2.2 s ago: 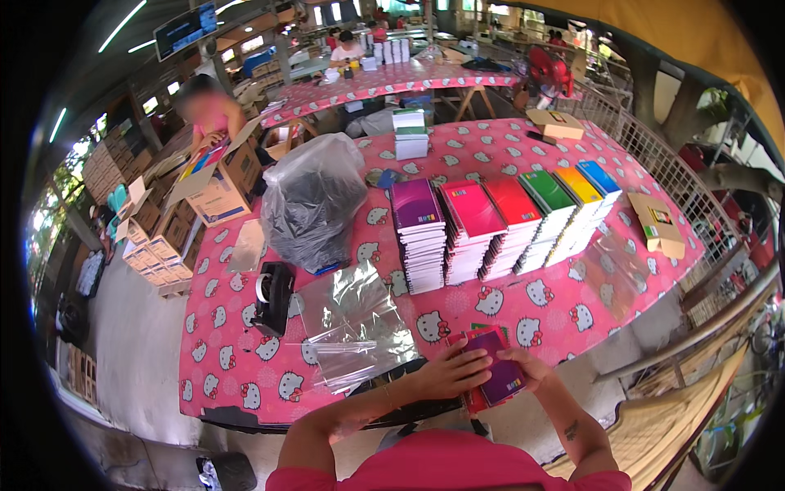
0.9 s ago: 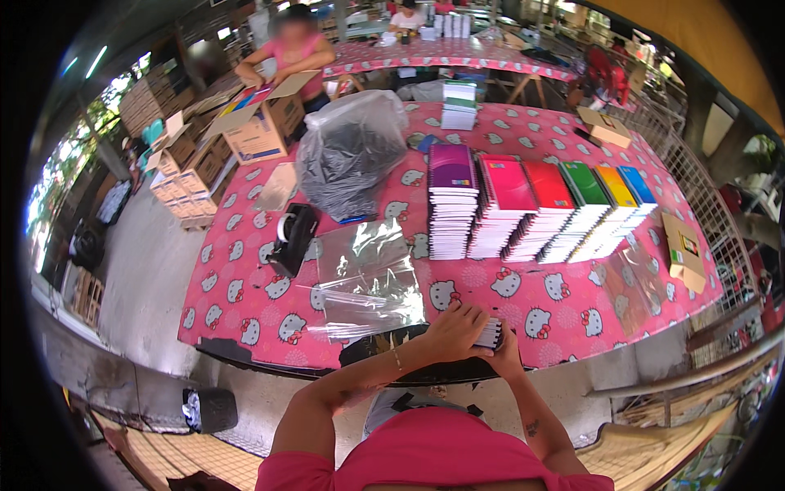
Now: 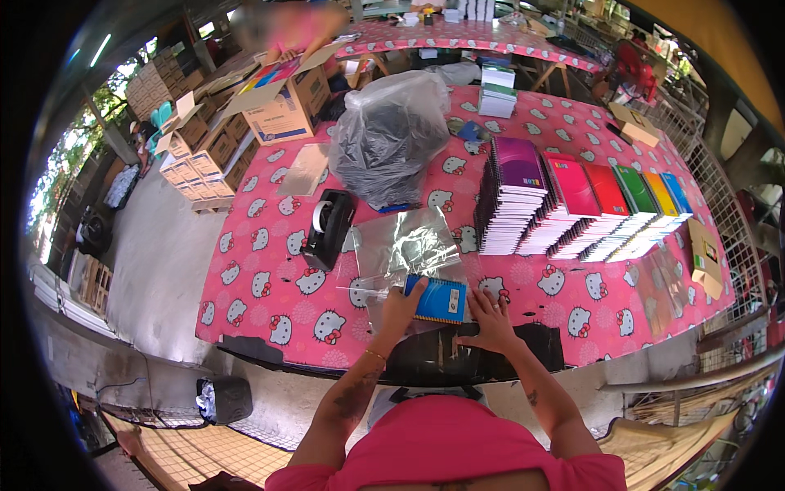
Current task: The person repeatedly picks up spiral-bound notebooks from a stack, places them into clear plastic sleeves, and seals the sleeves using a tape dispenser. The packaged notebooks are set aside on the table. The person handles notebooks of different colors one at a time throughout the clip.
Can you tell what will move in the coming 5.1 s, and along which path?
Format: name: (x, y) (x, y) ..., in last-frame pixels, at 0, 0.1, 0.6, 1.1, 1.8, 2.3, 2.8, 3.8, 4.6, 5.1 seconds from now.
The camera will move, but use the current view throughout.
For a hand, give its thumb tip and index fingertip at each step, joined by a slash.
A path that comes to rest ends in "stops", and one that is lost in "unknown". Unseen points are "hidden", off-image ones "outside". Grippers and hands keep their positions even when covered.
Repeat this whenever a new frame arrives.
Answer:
left hand: (424, 281)/(405, 294) (423, 282)/(406, 300) (395, 291)/(400, 299) (387, 298)/(386, 292) (437, 254)/(439, 243) (429, 305)/(435, 293) (431, 316)/(432, 294) (329, 256)/(329, 254) (415, 303)/(413, 303) (433, 322)/(423, 310)
right hand: (458, 342)/(473, 295) (459, 343)/(473, 297) (464, 307)/(460, 302) (458, 322)/(463, 310) (420, 332)/(424, 308) (416, 333)/(421, 311) (439, 319)/(446, 291) (445, 322)/(445, 307) (441, 322)/(442, 309) (438, 308)/(438, 291)

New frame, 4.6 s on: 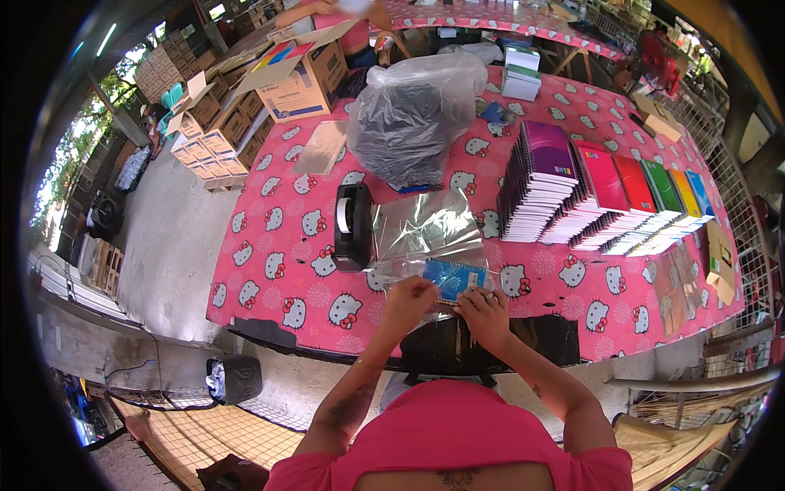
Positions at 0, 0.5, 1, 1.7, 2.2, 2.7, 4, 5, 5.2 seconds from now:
left hand: (436, 290)/(433, 290) (453, 310)/(443, 297) (441, 296)/(433, 273) (360, 259)/(337, 246) (346, 223)/(345, 222) (413, 274)/(417, 265) (451, 276)/(451, 252) (462, 276)/(452, 247) (366, 215)/(349, 208)
right hand: (460, 310)/(462, 297) (458, 295)/(459, 277) (492, 272)/(481, 253) (467, 241)/(466, 227) (445, 294)/(447, 277) (439, 295)/(447, 275) (467, 270)/(464, 250) (472, 278)/(479, 253) (470, 275)/(477, 253)

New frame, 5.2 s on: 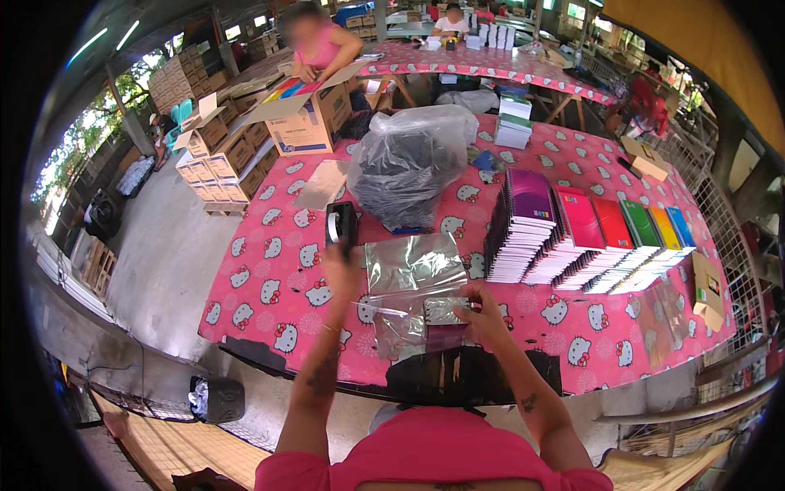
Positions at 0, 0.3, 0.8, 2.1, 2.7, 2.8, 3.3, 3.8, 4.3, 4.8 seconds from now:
left hand: (360, 251)/(344, 244) (329, 256)/(328, 256) (428, 298)/(424, 292) (427, 312)/(425, 293) (332, 251)/(335, 256) (333, 264)/(337, 269) (360, 287)/(362, 286) (409, 284)/(411, 282) (435, 276)/(431, 253) (401, 271)/(401, 263)
right hand: (455, 311)/(461, 291) (457, 310)/(461, 289) (455, 310)/(460, 289) (456, 325)/(461, 300) (433, 313)/(432, 304) (432, 315)/(429, 303) (436, 283)/(428, 278) (431, 296)/(429, 284) (457, 285)/(461, 264) (427, 310)/(436, 300)

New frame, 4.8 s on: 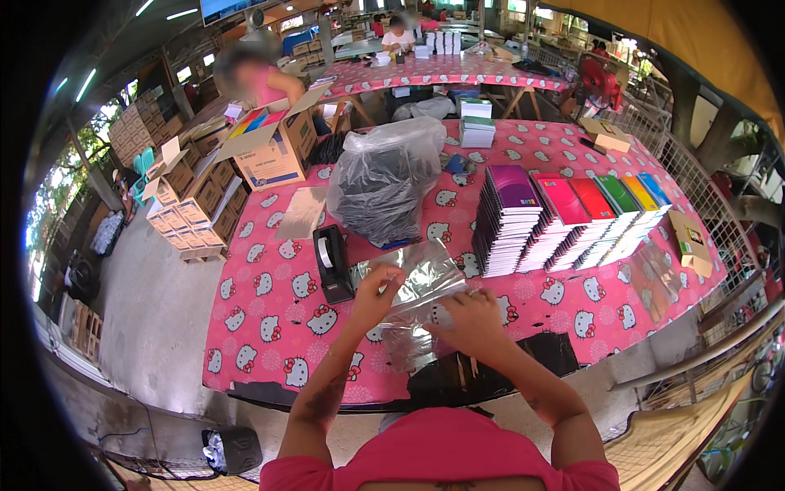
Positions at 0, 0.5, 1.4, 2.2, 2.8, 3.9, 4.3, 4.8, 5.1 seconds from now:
bundle of spiral notebooks with purple and blue covers: (454, 319) (453, 324) (455, 329) (452, 326) (455, 318) (453, 320) (448, 318) (454, 320) (427, 317)
clear plastic sleeve: (432, 329) (431, 332) (440, 333) (439, 331) (435, 326) (434, 328) (432, 327) (450, 321) (428, 317)
left hand: (405, 281)/(403, 273) (435, 308)/(443, 295) (461, 297)/(454, 259) (449, 324)/(451, 312) (396, 279)/(384, 268) (431, 301)/(430, 297) (446, 301)/(438, 300) (454, 329)/(436, 288) (420, 337)/(402, 313)
right hand: (438, 313)/(445, 302) (430, 326)/(439, 311) (463, 335)/(456, 314) (462, 325)/(462, 306) (463, 308)/(469, 291) (460, 310)/(463, 289) (456, 311)/(460, 290) (459, 326)/(465, 290) (434, 319)/(434, 280)

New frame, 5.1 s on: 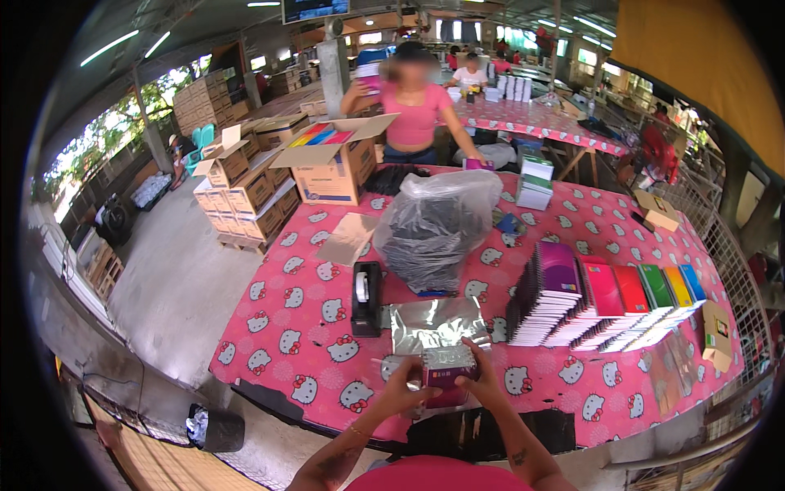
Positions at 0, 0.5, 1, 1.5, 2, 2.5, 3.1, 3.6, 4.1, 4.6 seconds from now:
bundle of spiral notebooks with purple and blue covers: (448, 373) (275, 299) (274, 279) (281, 285) stops
clear plastic sleeve: (448, 373) (275, 299) (274, 279) (281, 285) stops
bundle of assorted-color spiral notebooks: hidden hidden hidden hidden (705, 325) (616, 398) (601, 403) (604, 397) (589, 396) (597, 397)
left hand: (435, 390)/(425, 362) (268, 296)/(273, 307) (288, 280)/(274, 279) (595, 357)/(605, 325) (681, 309)/(685, 303) (596, 395)/(605, 378) (605, 379)/(588, 380) (630, 318)/(639, 301) (572, 418)/(584, 405) (588, 411)/(595, 396)
right hand: (453, 377)/(464, 340) (420, 418)/(421, 395) (418, 416)/(421, 402) (641, 350)/(660, 327) (689, 346)/(696, 337) (643, 354)/(653, 336) (602, 399)/(608, 385) (627, 387)/(631, 375) (680, 332)/(694, 312) (709, 339)/(712, 333)

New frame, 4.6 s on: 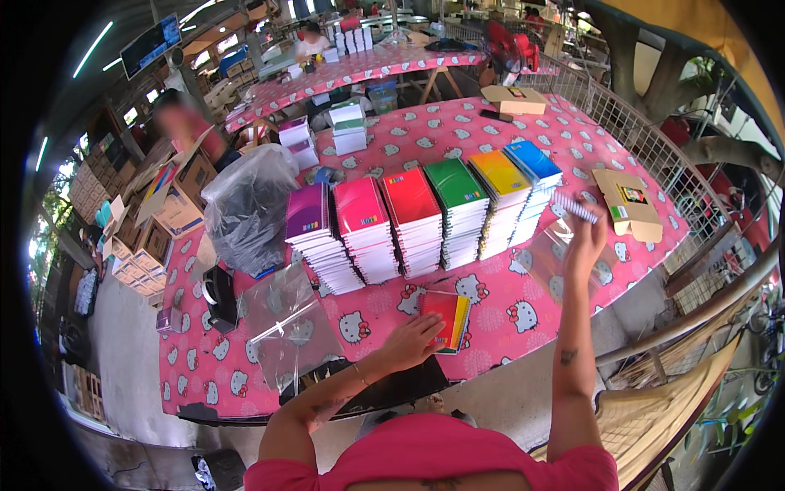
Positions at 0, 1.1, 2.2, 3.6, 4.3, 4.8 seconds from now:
bundle of assorted-color spiral notebooks: (444, 322) (443, 319) (448, 316) (395, 352) (352, 360) (358, 367)
left hand: (439, 339)/(441, 321) (412, 324)/(421, 306) (300, 240)/(306, 218) (384, 380)/(386, 352) (357, 380)/(346, 346) (356, 391)/(330, 335)
right hand: (576, 214)/(578, 206) (465, 292)/(473, 279) (464, 285)/(466, 266) (403, 341)/(399, 344) (354, 381)/(369, 334) (357, 381)/(372, 352)

